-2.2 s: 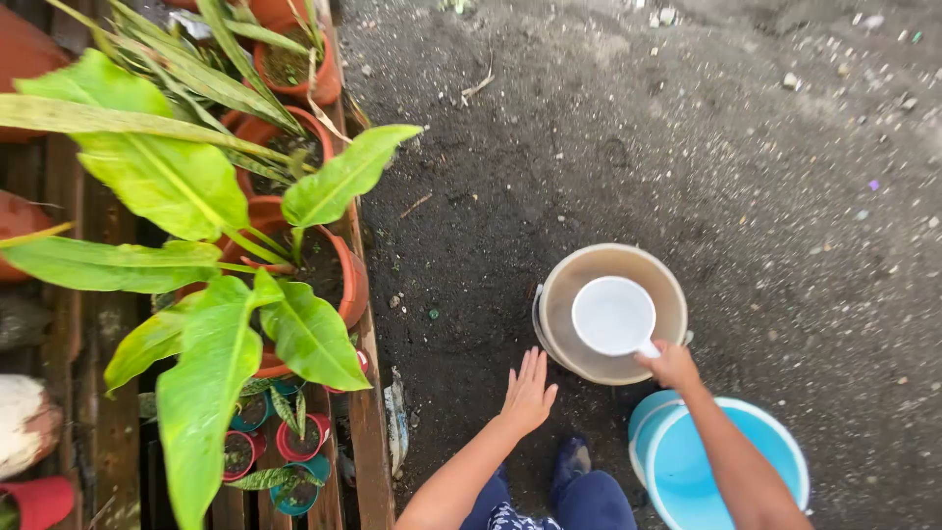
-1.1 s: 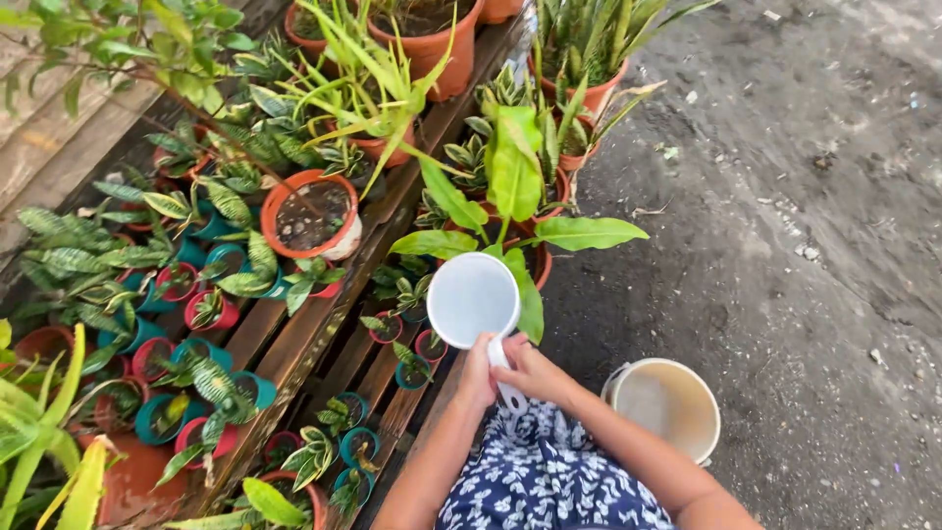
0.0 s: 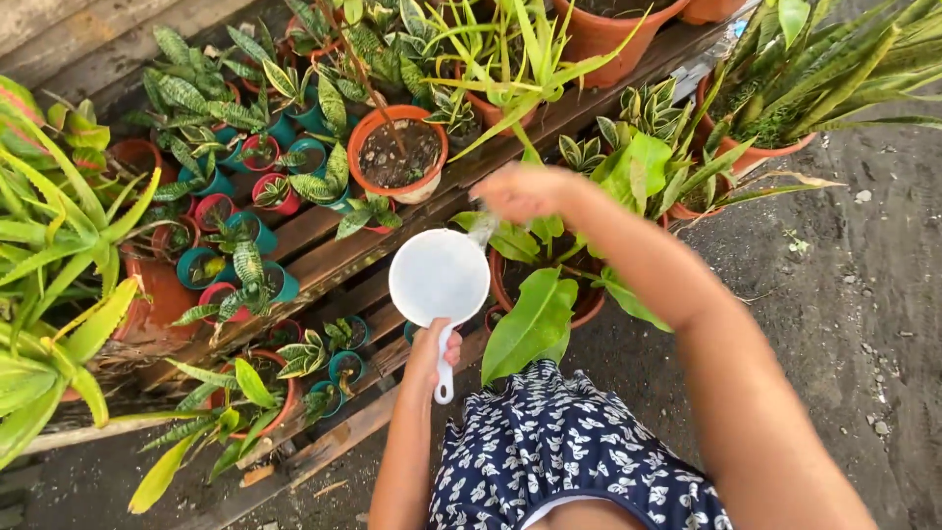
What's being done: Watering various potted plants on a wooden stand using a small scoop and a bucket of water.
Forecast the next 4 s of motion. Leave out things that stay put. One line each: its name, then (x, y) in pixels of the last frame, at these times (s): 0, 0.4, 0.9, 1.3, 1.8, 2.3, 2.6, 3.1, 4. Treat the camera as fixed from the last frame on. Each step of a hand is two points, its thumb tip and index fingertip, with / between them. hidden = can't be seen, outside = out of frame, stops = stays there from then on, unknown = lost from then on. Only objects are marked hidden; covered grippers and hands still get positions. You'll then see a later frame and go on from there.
white plastic water scoop with handle: (439, 280) (414, 303) (444, 305) (445, 309) (451, 311) (421, 332) (396, 332) (389, 352) (370, 346)
left hand: (451, 314)/(450, 335) (428, 340)/(433, 341) (456, 341)/(458, 357) (457, 343)/(458, 356) (464, 345)/(466, 356) (437, 357)/(445, 367) (417, 362)/(425, 374) (406, 375)/(413, 384) (384, 376)/(389, 386)
right hand: (470, 190)/(505, 196) (573, 139)/(586, 147) (423, 320)/(439, 326) (569, 150)/(569, 170) (477, 265)/(470, 262) (377, 222)/(354, 224) (355, 246)/(343, 239) (294, 287)/(276, 282) (370, 193)/(346, 192)

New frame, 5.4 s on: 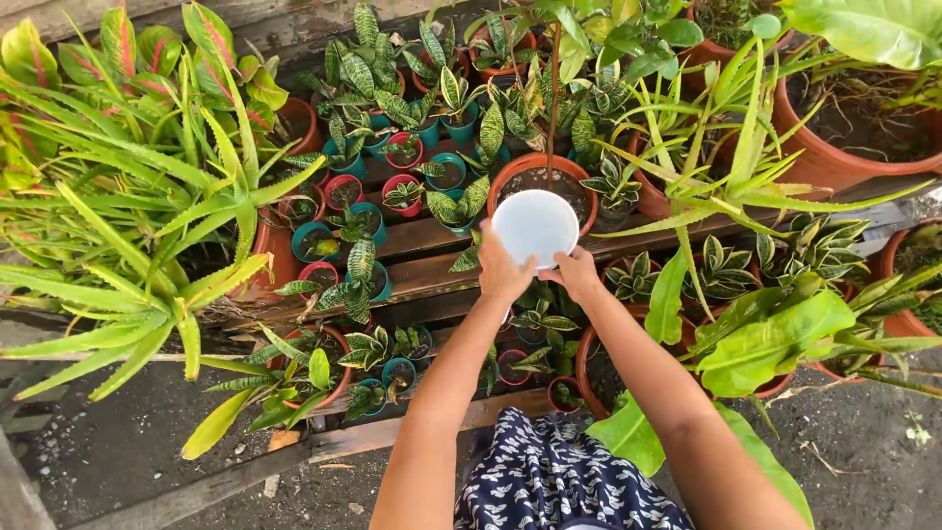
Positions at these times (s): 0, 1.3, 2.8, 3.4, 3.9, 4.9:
left hand: (530, 263)/(492, 231) (555, 261)/(524, 211) (563, 264)/(520, 210) (559, 265)/(521, 213) (560, 266)/(518, 213) (554, 270)/(514, 218)
right hand: (556, 253)/(566, 245) (612, 165)/(601, 153) (551, 112)/(538, 102) (560, 217)/(558, 224) (558, 208)/(554, 212) (555, 212)/(548, 214)

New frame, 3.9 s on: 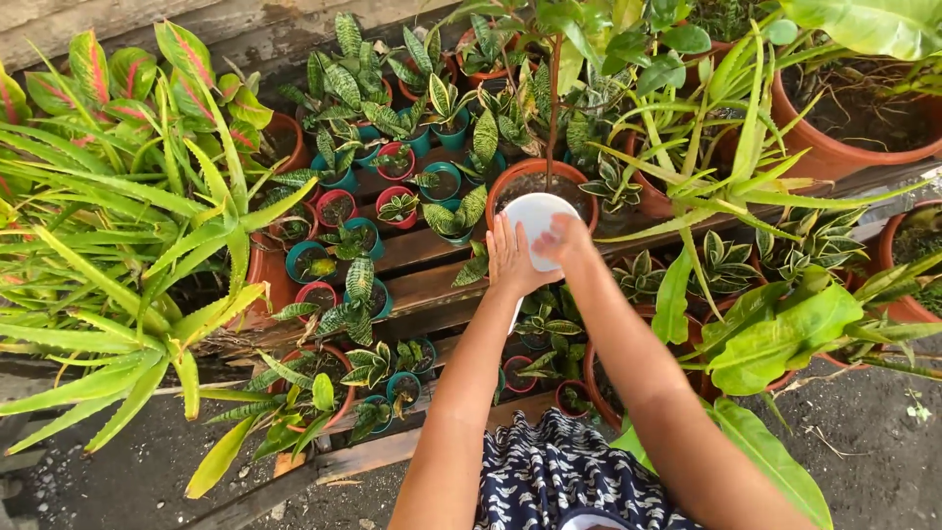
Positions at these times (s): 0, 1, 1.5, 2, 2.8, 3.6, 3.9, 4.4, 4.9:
white plastic water scoop with handle: (540, 233) (536, 234) (536, 235) (540, 237) (543, 235) (520, 294) (508, 323) (484, 335) (428, 361)
left hand: (565, 276)/(519, 222) (560, 280)/(515, 228) (567, 269)/(523, 224) (566, 268)/(517, 218) (571, 272)/(517, 224) (509, 324)/(510, 330) (494, 354)/(493, 356) (462, 377)/(461, 367) (413, 406)/(413, 394)
right hand: (558, 214)/(554, 218) (555, 218)/(547, 220) (557, 216)/(553, 219) (522, 104)/(504, 95) (578, 162)/(574, 149) (551, 303)/(558, 293) (506, 316)/(505, 308) (500, 299)/(519, 323) (545, 283)/(557, 307)

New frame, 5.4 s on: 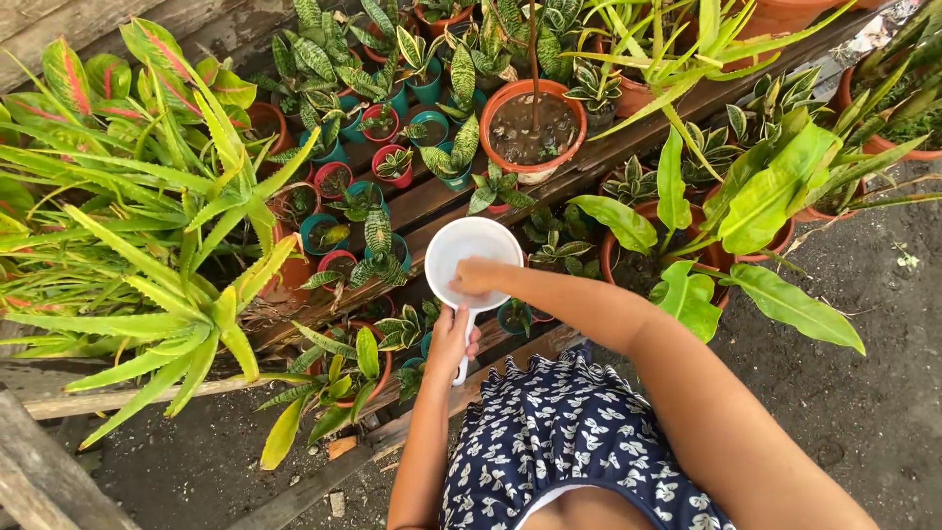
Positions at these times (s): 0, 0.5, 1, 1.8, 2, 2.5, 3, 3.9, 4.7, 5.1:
white plastic water scoop with handle: (474, 265) (480, 264) (553, 254) (582, 260) (593, 257) (615, 251) (539, 284) (496, 320) (598, 278) (762, 232)
left hand: (466, 306)/(460, 301) (470, 308)/(462, 302) (540, 294)/(536, 289) (576, 302)/(581, 302) (587, 301)/(587, 299) (610, 300)/(595, 291) (546, 333)/(534, 324) (500, 372)/(492, 360) (583, 326)/(573, 310) (740, 279)/(722, 262)
right hand: (448, 285)/(466, 289) (589, 169)/(602, 186) (561, 243)/(561, 244) (816, 97)/(855, 128) (801, 130)/(793, 137) (577, 266)/(585, 263) (568, 189)/(617, 192) (475, 345)/(492, 340) (664, 225)/(651, 225) (701, 211)/(707, 214)

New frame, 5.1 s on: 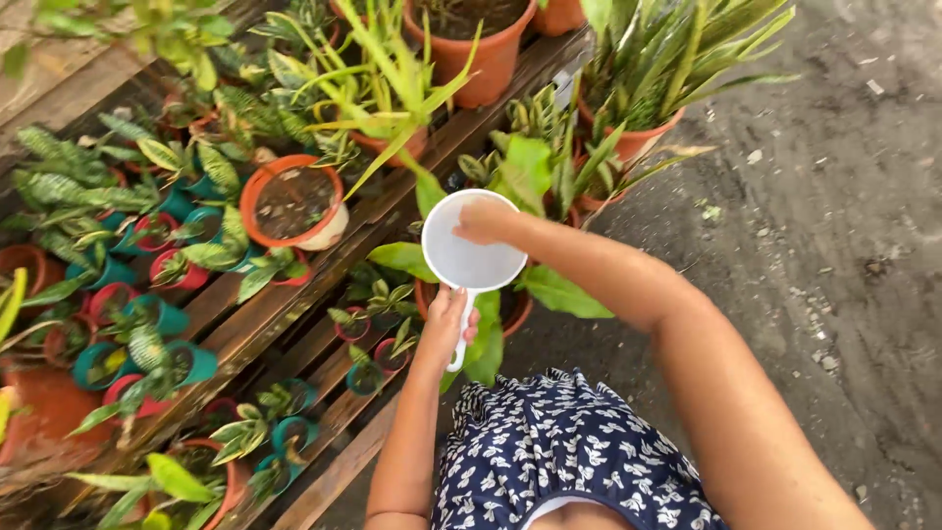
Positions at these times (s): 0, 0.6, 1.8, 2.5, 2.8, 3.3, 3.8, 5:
white plastic water scoop with handle: (474, 241) (499, 181) (533, 183) (550, 192) (543, 207) (555, 196) (597, 166) (628, 110)
left hand: (463, 289)/(460, 276) (493, 227)/(497, 227) (565, 220)/(545, 212) (581, 230)/(555, 232) (572, 244)/(548, 248) (579, 236)/(559, 232) (613, 207)/(596, 206) (646, 149)/(616, 151)
right hand: (452, 232)/(465, 231) (543, 57)/(562, 82) (545, 65)/(581, 60) (518, 236)/(522, 233) (536, 172)/(564, 169) (564, 121)/(554, 133) (585, 174)/(602, 167) (608, 155)/(615, 157)

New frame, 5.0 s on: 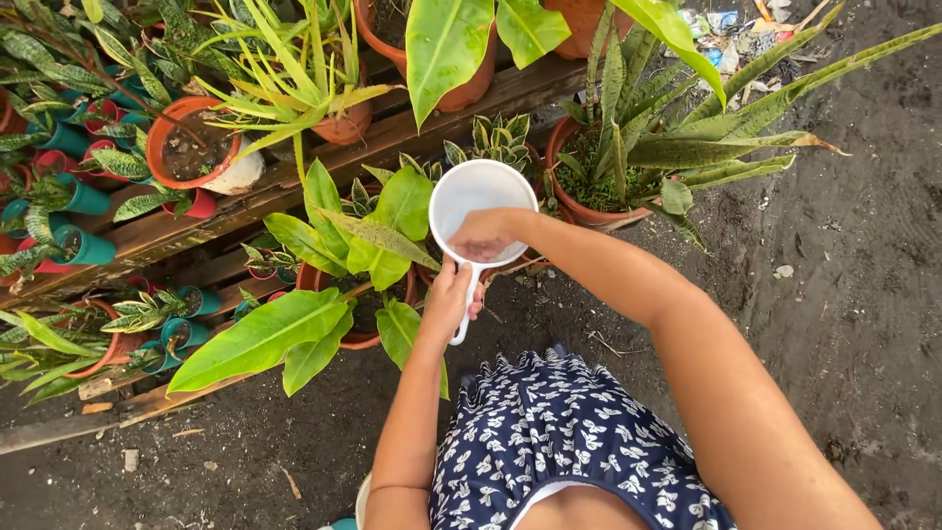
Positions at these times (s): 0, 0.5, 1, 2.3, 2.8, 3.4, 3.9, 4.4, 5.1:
white plastic water scoop with handle: (483, 213) (460, 223) (509, 203) (446, 251) (331, 329) (322, 314) (296, 323) (314, 310) (309, 326)
left hand: (468, 266)/(460, 248) (449, 271)/(442, 260) (491, 257)/(484, 238) (452, 306)/(436, 293) (350, 377)/(340, 368) (341, 360)/(334, 357) (319, 357)/(315, 360) (332, 346)/(330, 350) (331, 362)/(328, 367)
right hand: (459, 245)/(466, 250) (537, 131)/(540, 146) (478, 229)/(492, 239) (417, 277)/(446, 279) (301, 249)/(304, 252) (326, 340)/(347, 343) (251, 238)/(268, 243) (322, 337)/(339, 336) (308, 328)/(321, 319)

